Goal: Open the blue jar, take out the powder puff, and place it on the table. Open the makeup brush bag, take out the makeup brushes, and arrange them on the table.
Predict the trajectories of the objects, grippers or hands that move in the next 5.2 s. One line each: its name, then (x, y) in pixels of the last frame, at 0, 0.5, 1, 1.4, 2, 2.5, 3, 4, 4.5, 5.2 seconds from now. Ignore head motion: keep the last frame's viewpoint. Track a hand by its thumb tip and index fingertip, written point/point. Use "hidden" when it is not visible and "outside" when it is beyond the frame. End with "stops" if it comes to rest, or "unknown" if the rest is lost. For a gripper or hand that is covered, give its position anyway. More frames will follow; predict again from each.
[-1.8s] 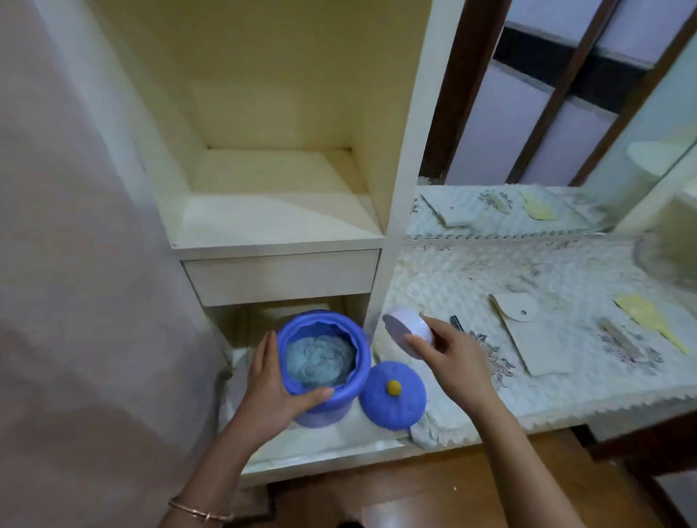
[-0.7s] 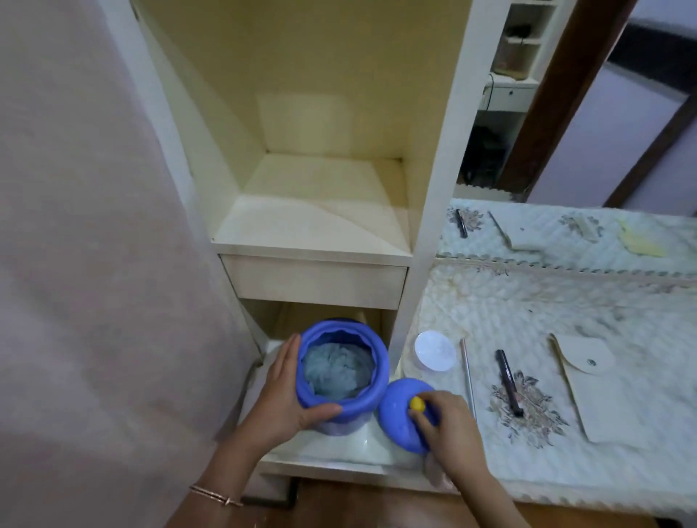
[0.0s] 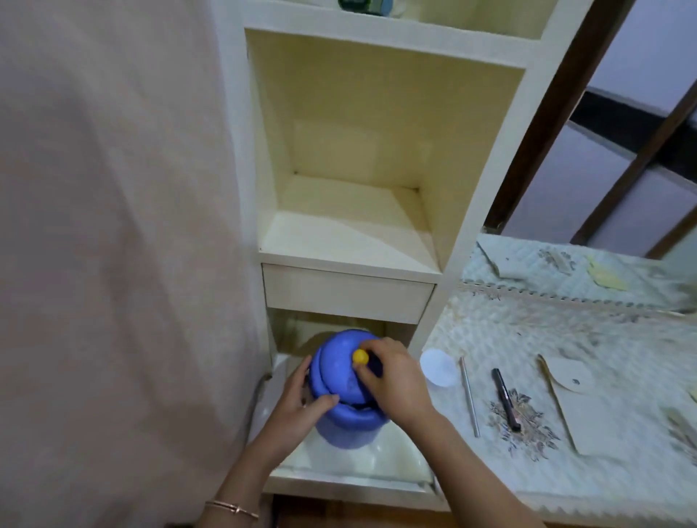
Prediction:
cream makeup brush pouch: (580, 405) (580, 405) (580, 405) (580, 405) (580, 405) (580, 405) (580, 405) (588, 402) (640, 406) (649, 422)
left hand: (340, 396)/(321, 353) (337, 387)/(322, 354) (333, 387)/(317, 357) outside/(347, 526) outside outside outside (598, 395)/(572, 384) (652, 414)/(622, 394) (658, 427)/(633, 404)
right hand: (358, 357)/(357, 347) (360, 358)/(356, 347) (377, 394)/(386, 365) outside outside outside outside (595, 373)/(583, 372) (642, 350)/(637, 344) (665, 352)/(675, 350)

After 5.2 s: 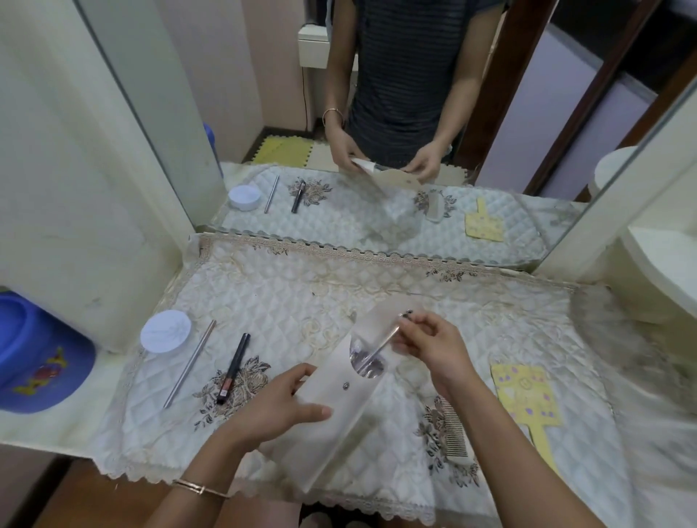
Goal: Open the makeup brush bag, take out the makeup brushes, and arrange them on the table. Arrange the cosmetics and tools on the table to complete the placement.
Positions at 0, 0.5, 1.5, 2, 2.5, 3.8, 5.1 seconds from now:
cream makeup brush pouch: (335, 405) (315, 416) (310, 408) (327, 424) (307, 420) (349, 414) (348, 401)
silver makeup brush with wide head: (381, 346) (393, 368) (415, 406) stops
slim makeup brush with tiny head: hidden hidden hidden hidden (407, 397) (382, 402) (382, 402)
black eyebrow pencil: (233, 368) (233, 368) (233, 368) (233, 368) (233, 368) (233, 368) (198, 356)
left hand: (332, 413)/(329, 383) (320, 425)/(309, 396) (310, 418)/(301, 391) (327, 427)/(321, 399) (308, 426)/(297, 400) (344, 386)/(338, 386) (213, 356)/(224, 355)
right hand: (398, 321)/(402, 320) (418, 348)/(421, 335) (421, 339)/(422, 338) (342, 374)/(355, 368) (416, 337)/(419, 339) (353, 420)/(347, 406) (220, 357)/(231, 350)

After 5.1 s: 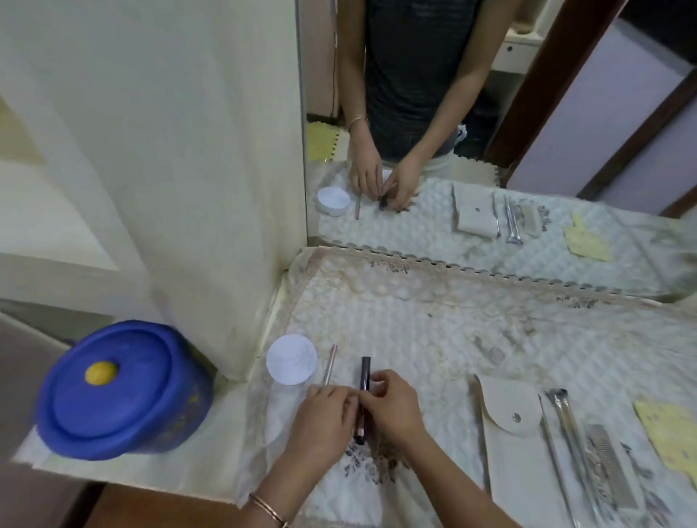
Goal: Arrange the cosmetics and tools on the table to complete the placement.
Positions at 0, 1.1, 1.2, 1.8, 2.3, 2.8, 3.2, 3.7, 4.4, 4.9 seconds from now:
round white powder compact: (292, 359) (292, 359) (292, 359) (292, 359) (292, 359) (292, 359) (292, 359) (292, 359) (287, 361) (320, 383)
black eyebrow pencil: (363, 400) (432, 405) (459, 415) (512, 476) stops
short black pencil cap: hidden (537, 349) (490, 395) (485, 436) (477, 440) stops
thin silver cosmetic pencil with pink tip: (329, 368) (329, 368) (329, 368) (329, 368) (339, 378) (397, 383) (407, 444) (415, 447) (417, 450) (418, 452)
left hand: (356, 392)/(359, 388) (399, 406)/(397, 415) (424, 416)/(419, 423) (449, 438)/(434, 424) (328, 399)/(328, 404) (379, 402)/(379, 401) (415, 445)/(414, 449) (426, 451)/(420, 456) (275, 440)/(279, 427) (338, 398)/(300, 353)
right hand: (360, 392)/(365, 383) (505, 351)/(507, 356) (461, 400)/(469, 413) (468, 417)/(470, 408) (382, 391)/(379, 388) (436, 351)/(432, 355) (436, 410)/(449, 417) (437, 418)/(438, 416) (283, 386)/(281, 333) (309, 387)/(316, 355)

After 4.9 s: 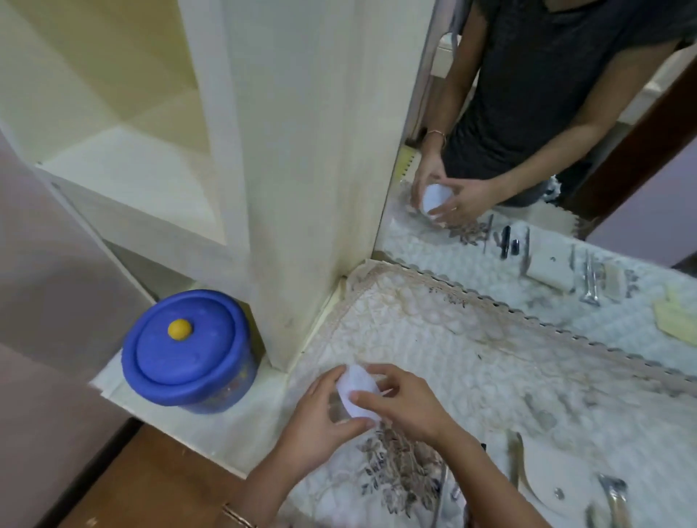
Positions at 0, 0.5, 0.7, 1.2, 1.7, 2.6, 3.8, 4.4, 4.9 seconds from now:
round white powder compact: (358, 393) (421, 422) (419, 445) (410, 451) (414, 453) (421, 459) (416, 449) stops
cream makeup brush pouch: (558, 484) (558, 484) (558, 484) (558, 484) (558, 484) (558, 484) (575, 520) (528, 507) (546, 522)
black eyebrow pencil: outside outside outside outside outside (520, 519) (470, 483) stops
left hand: (374, 414)/(345, 359) (427, 466)/(409, 391) (443, 507)/(416, 425) (431, 521)/(393, 444) (431, 527)/(400, 447) (439, 514)/(405, 439) outside/(465, 473) (488, 518)/(463, 465) outside/(510, 486)
right hand: (350, 394)/(360, 365) (464, 364)/(449, 376) (448, 372)/(439, 403) (426, 372)/(435, 404) (449, 471)/(451, 493) (472, 476)/(476, 444) (507, 513)/(514, 489) (497, 500)/(508, 460) outside

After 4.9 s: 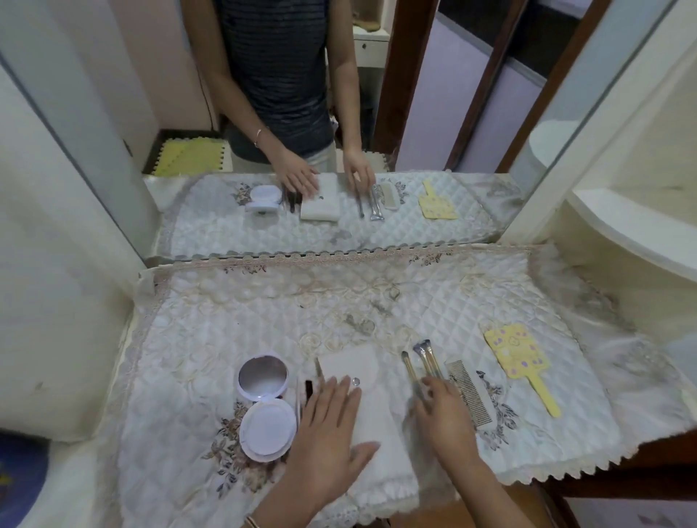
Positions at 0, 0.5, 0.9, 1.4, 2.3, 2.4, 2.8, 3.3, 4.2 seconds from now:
silver makeup brush with small dark head: (435, 363) (435, 363) (442, 371) (432, 397) (412, 379) stops
slim makeup brush with tiny head: (417, 386) (400, 401) (385, 373) stops
white comb: (473, 393) (473, 393) (473, 393) (473, 393) (447, 383) (428, 384) (425, 393) stops
yellow hand mirror: (517, 353) (517, 353) (517, 353) (517, 353) (517, 353) (517, 353) (516, 350) (453, 369) (462, 371)
left hand: (372, 431)/(349, 396) (393, 462)/(363, 389) (419, 433)/(394, 399) (411, 413)/(391, 392) (424, 439)/(403, 400) (422, 436)/(403, 400) (432, 434)/(416, 393) (432, 433)/(415, 391) (381, 422)/(353, 409)
right hand: (416, 396)/(417, 386) (399, 404)/(404, 405) (427, 392)/(425, 380) (425, 389)/(423, 370) (462, 387)/(446, 405) (450, 384)/(430, 403) (503, 372)/(505, 354) (465, 392)/(449, 404) (465, 401)/(457, 375)

